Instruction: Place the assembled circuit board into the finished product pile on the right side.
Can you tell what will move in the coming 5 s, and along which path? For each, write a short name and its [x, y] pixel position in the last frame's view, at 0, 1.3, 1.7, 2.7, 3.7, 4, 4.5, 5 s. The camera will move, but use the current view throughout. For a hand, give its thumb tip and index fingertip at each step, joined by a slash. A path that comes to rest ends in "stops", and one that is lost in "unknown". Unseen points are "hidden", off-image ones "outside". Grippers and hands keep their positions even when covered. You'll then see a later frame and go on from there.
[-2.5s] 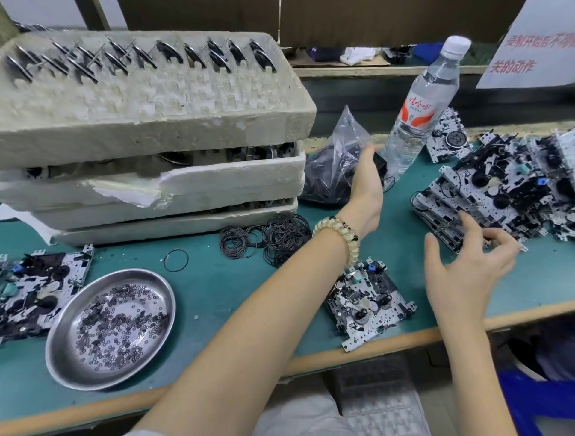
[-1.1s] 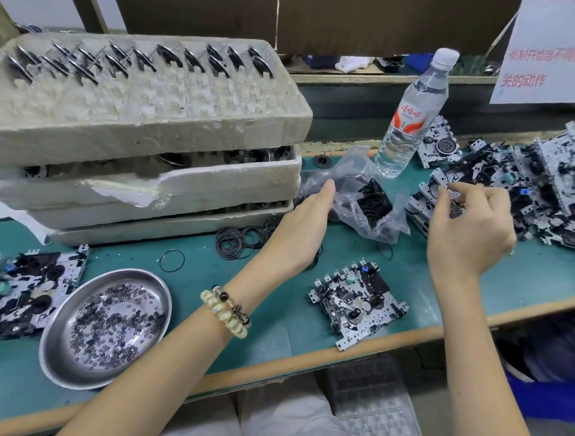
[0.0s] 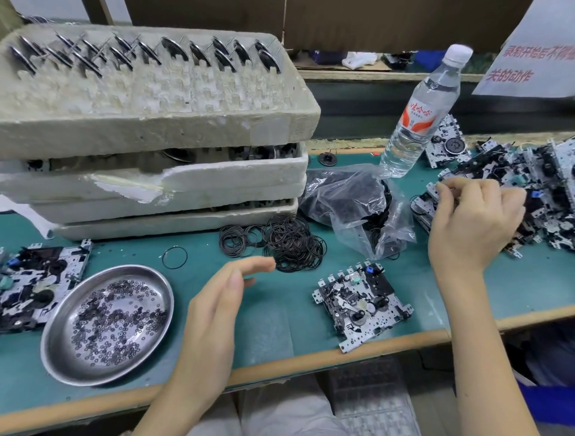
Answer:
clear plastic bag of black belts: [356, 205] [356, 205] [356, 205] [356, 205] [352, 196] [349, 191] [345, 196] [343, 193]
metal and black mechanism board: [451, 196] [448, 200] [448, 205] [470, 199] [466, 168] stops
left hand: [236, 271]/[274, 262] [319, 292]/[334, 291] [424, 239]/[423, 244] [442, 192]/[444, 200] [405, 154]/[411, 164] [389, 186]/[394, 191] [382, 177]/[382, 182] [376, 174]/[372, 176]
right hand: [449, 180]/[452, 185] [419, 212]/[421, 215] [476, 198]/[458, 187] [454, 230]/[486, 171] [430, 189]/[506, 146] [431, 192]/[507, 148] [429, 192]/[505, 150] [428, 198]/[503, 149]

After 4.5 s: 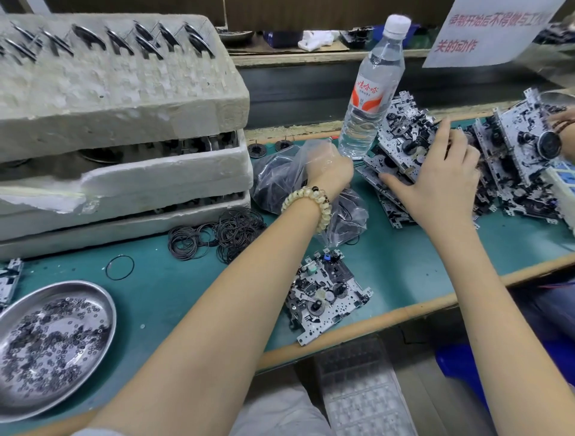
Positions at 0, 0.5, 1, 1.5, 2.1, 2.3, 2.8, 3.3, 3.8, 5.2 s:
clear plastic bag of black belts: [295, 184] [295, 181] [293, 180] [299, 183] [297, 183] [295, 180] [272, 191] [272, 191] [272, 191] [296, 200]
metal and black mechanism board: [415, 144] [415, 144] [409, 149] [403, 148] [406, 144] [406, 145] [398, 142] [387, 155] [402, 151] [387, 162]
left hand: [338, 160]/[339, 166] [332, 159]/[329, 160] [349, 152]/[350, 161] [343, 146]/[345, 151] [336, 151]/[336, 161] [335, 146]/[341, 158] [336, 201]/[346, 201] [298, 262]/[307, 267] [253, 294]/[269, 288] [168, 347]/[187, 334]
right hand: [383, 172]/[451, 122] [383, 178]/[449, 122] [385, 182]/[444, 128] [380, 180]/[436, 126] [384, 181]/[440, 124] [383, 182]/[440, 123] [370, 171]/[433, 123] [375, 186]/[406, 128] [348, 156]/[352, 148] [362, 227]/[361, 220]

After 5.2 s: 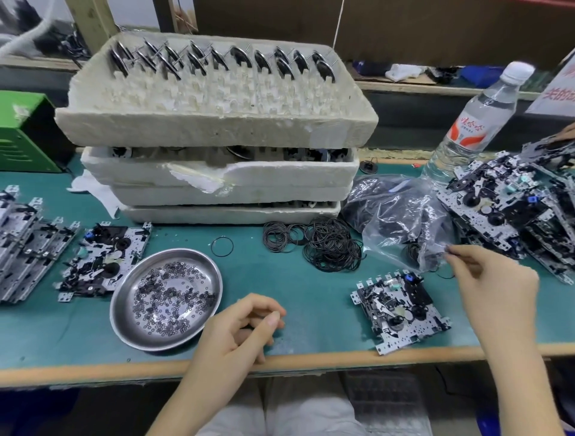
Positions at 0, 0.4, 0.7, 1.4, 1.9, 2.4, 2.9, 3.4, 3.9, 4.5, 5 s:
clear plastic bag of black belts: [395, 218] [393, 212] [385, 189] [386, 196] stops
assembled mechanism board with flywheel: [399, 309] [399, 309] [399, 309] [399, 309] [399, 309] [383, 313] [369, 307] [306, 319] [286, 308] [288, 308] [292, 301]
black rubber belt ring: hidden hidden hidden [385, 243] [374, 255] [371, 256] [371, 256] [371, 256] [376, 256] [374, 269] [372, 282]
black rubber belt ring: hidden hidden hidden [382, 250] [375, 257] [371, 258] [371, 258] [371, 258] [375, 259] [373, 272] [371, 286]
left hand: [278, 321]/[285, 316] [275, 321]/[285, 319] [275, 320]/[283, 316] [273, 316]/[282, 314] [272, 315]/[281, 312] [273, 318]/[282, 316] [296, 338]/[280, 283] [301, 364]/[299, 260] [268, 296]/[271, 223] [274, 308]/[274, 263] [261, 315]/[247, 266]
right hand: [448, 256]/[448, 249] [399, 245]/[397, 250] [369, 216]/[369, 222] [399, 234]/[394, 228] [372, 257]/[376, 257] [364, 374]/[350, 266] [370, 369]/[351, 253] [371, 299]/[363, 258] [385, 261]/[384, 266] [300, 322]/[318, 269] [291, 344]/[283, 261]

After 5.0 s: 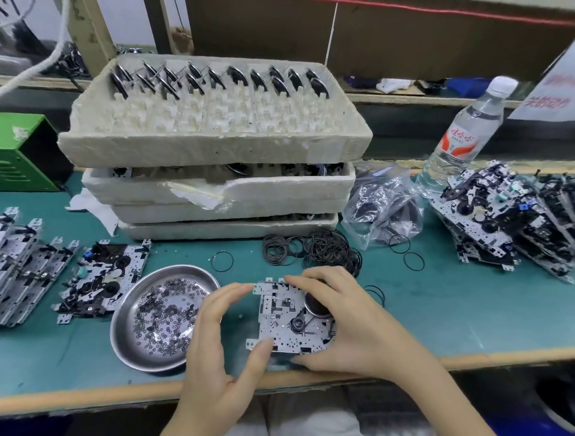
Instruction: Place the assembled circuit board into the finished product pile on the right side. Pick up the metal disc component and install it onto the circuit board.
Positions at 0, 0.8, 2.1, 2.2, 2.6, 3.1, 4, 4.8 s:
assembled mechanism board with flywheel: [295, 316] [504, 295] hidden hidden [489, 297] stops
metal and black mechanism board: [103, 280] [103, 280] [104, 267] [83, 258] [166, 296] [296, 324] [282, 332] [282, 332]
black rubber belt ring: [373, 294] [373, 294] [362, 291] [365, 290] [370, 289] [387, 283] [362, 286] [367, 282]
black rubber belt ring: [372, 298] [372, 298] [364, 294] [364, 292] [369, 291] [384, 287] [360, 307] [360, 307]
left hand: [265, 331]/[248, 282] [280, 346]/[271, 295] [107, 261]/[95, 272] [74, 247]/[61, 265] [176, 247]/[159, 289] [259, 287]/[263, 304] [153, 66]/[141, 78] [248, 212]/[243, 223]
right hand: [294, 359]/[284, 275] [530, 342]/[491, 282] [377, 295]/[378, 297] [375, 296]/[379, 298] [381, 298]/[380, 299] [394, 289]/[390, 294] [379, 288]/[373, 291] [380, 280]/[378, 289]

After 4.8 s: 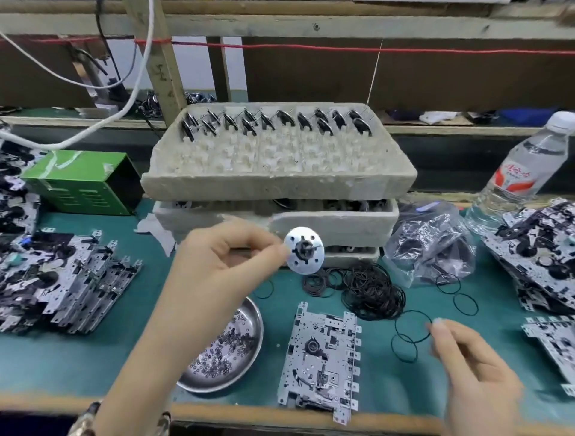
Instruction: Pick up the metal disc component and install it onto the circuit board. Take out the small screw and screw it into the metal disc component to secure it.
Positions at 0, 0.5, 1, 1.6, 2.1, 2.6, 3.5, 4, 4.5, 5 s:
metal and black mechanism board: [322, 361] [322, 361] [322, 361] [322, 361] [327, 367] [352, 368] [357, 372] [374, 373] [368, 353] [326, 360]
metal flywheel disc: [304, 250] [319, 328] [325, 346] [337, 354] [334, 369] [365, 334] [366, 335] [365, 338] [365, 323] hidden
black rubber belt ring: [413, 326] [314, 336] [344, 343] [353, 359] [346, 374] [365, 358] [368, 363] [368, 368] [359, 352] hidden
left hand: [297, 251]/[291, 260] [309, 336]/[297, 345] [303, 347]/[306, 356] [312, 346]/[307, 350] [318, 363]/[310, 343] [338, 323]/[320, 330] [376, 326]/[370, 328] [338, 325]/[354, 343] [291, 331]/[316, 314] [221, 329]/[221, 323]
right hand: [426, 324]/[425, 334] [333, 316]/[339, 329] [364, 327]/[347, 333] [339, 361]/[374, 351] [341, 380]/[374, 369] [365, 352]/[391, 362] [366, 398]/[381, 384] [420, 345]/[435, 380] [412, 329]/[429, 363] [300, 428]/outside

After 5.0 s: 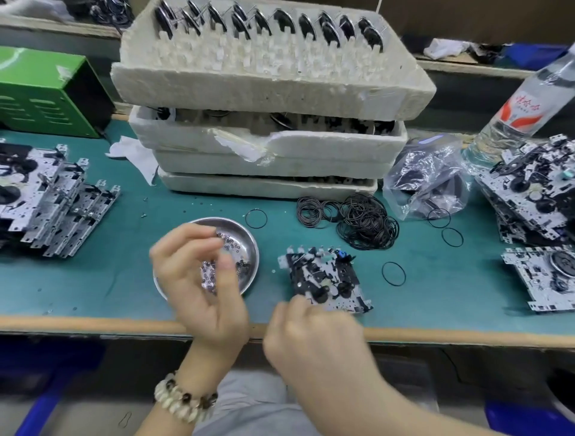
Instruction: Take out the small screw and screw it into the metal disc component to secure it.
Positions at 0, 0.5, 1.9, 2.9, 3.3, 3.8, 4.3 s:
tiny screw fastener: hidden hidden [341, 252] [318, 260] [317, 260] [318, 259] [321, 262]
left hand: [220, 247]/[222, 237] [171, 259]/[160, 244] [332, 320]/[330, 210] [338, 312]/[318, 231] [338, 313]/[316, 231] [338, 312]/[314, 232] [333, 318]/[318, 231]
right hand: [301, 337]/[304, 351] [266, 301]/[257, 291] [340, 249]/[342, 255] [318, 258]/[322, 262] [317, 257]/[321, 259] [316, 257]/[321, 258] [330, 265]/[333, 274]

